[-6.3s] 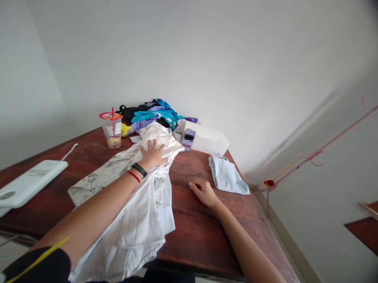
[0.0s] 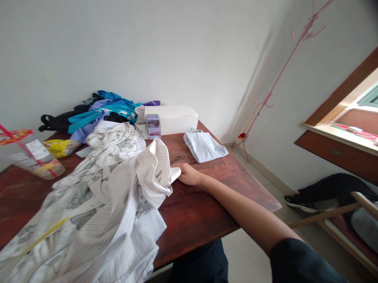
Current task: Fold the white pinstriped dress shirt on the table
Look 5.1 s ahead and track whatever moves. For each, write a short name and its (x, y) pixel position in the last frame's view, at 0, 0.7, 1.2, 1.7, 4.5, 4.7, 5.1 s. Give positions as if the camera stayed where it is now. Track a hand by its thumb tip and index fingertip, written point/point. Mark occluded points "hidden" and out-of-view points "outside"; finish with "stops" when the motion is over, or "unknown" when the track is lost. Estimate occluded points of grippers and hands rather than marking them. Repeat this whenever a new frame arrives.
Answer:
white pinstriped dress shirt: (121, 212) (121, 223) (121, 232) (125, 221) stops

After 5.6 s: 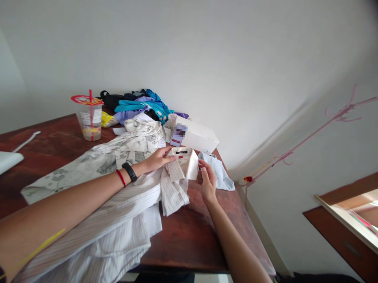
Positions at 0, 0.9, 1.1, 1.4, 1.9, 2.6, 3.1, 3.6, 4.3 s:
white pinstriped dress shirt: (131, 206) (132, 207) (132, 207) (132, 207) (132, 207) (132, 207) (132, 207) (132, 208) (139, 202)
left hand: (179, 158)/(180, 153) (181, 169)/(181, 166) (182, 166)/(183, 161) (180, 170)/(179, 166) (179, 170)/(179, 167) (179, 171)/(179, 166) (179, 171)/(179, 167) (180, 169)/(179, 166) (179, 178)/(180, 166)
right hand: (200, 170)/(199, 161) (189, 173)/(196, 179) (189, 173)/(196, 178) (186, 175)/(193, 179) (185, 176)/(188, 178) (184, 177)/(184, 177) (183, 177)/(182, 177) (187, 174)/(186, 175) (211, 164)/(208, 163)

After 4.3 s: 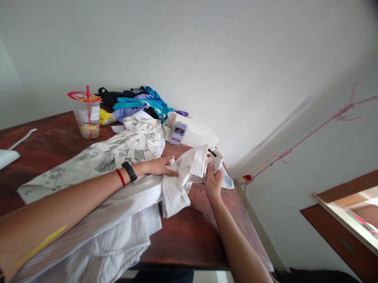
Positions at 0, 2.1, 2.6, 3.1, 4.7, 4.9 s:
white pinstriped dress shirt: (139, 200) (145, 196) (147, 183) (151, 195) (188, 222) (190, 223)
left hand: (179, 176)/(180, 164) (175, 186)/(193, 179) unknown

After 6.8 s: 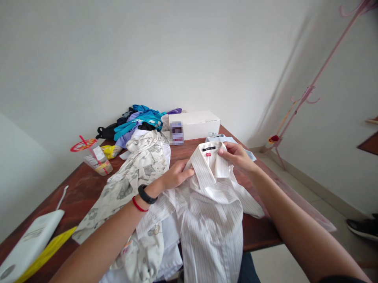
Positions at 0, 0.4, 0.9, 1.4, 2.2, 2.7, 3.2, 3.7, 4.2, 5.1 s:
white pinstriped dress shirt: (210, 216) (210, 216) (204, 204) (202, 203) (200, 214) stops
left hand: (197, 171)/(203, 165) (207, 204)/(209, 190) (190, 174)/(174, 177) (177, 168)/(170, 175) (154, 168)/(153, 168) (184, 174)/(186, 166) (182, 173)/(184, 168) (173, 166)/(182, 159) (169, 166)/(174, 164) (193, 188)/(197, 170)
right hand: (219, 151)/(217, 153) (227, 140)/(225, 144) (235, 135)/(234, 140) (230, 137)/(231, 145) (217, 149)/(220, 153) (212, 155)/(212, 154) (214, 151)/(212, 150) (212, 153)/(212, 151) (210, 160)/(208, 153) (208, 171)/(203, 164)

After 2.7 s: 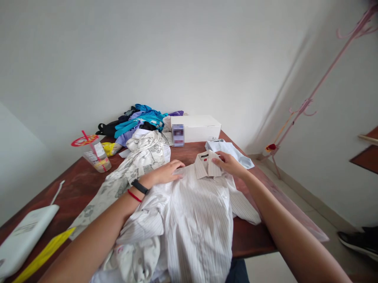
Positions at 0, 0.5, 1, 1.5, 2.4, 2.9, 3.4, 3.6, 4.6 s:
white pinstriped dress shirt: (197, 216) (198, 213) (196, 214) (196, 215) (197, 215) (197, 212) (201, 222) (202, 227) (210, 222)
left hand: (183, 176)/(186, 168) (181, 175)/(184, 170) (173, 168)/(181, 161) (168, 167)/(173, 165) (192, 190)/(196, 173) (191, 190)/(196, 178) (191, 185)/(195, 177) stops
right hand: (212, 159)/(211, 158) (215, 155)/(212, 154) (212, 157)/(211, 155) (210, 163)/(207, 157) (206, 175)/(202, 167) (205, 172)/(199, 161) (244, 219)/(244, 203) (273, 210)/(273, 201) unknown

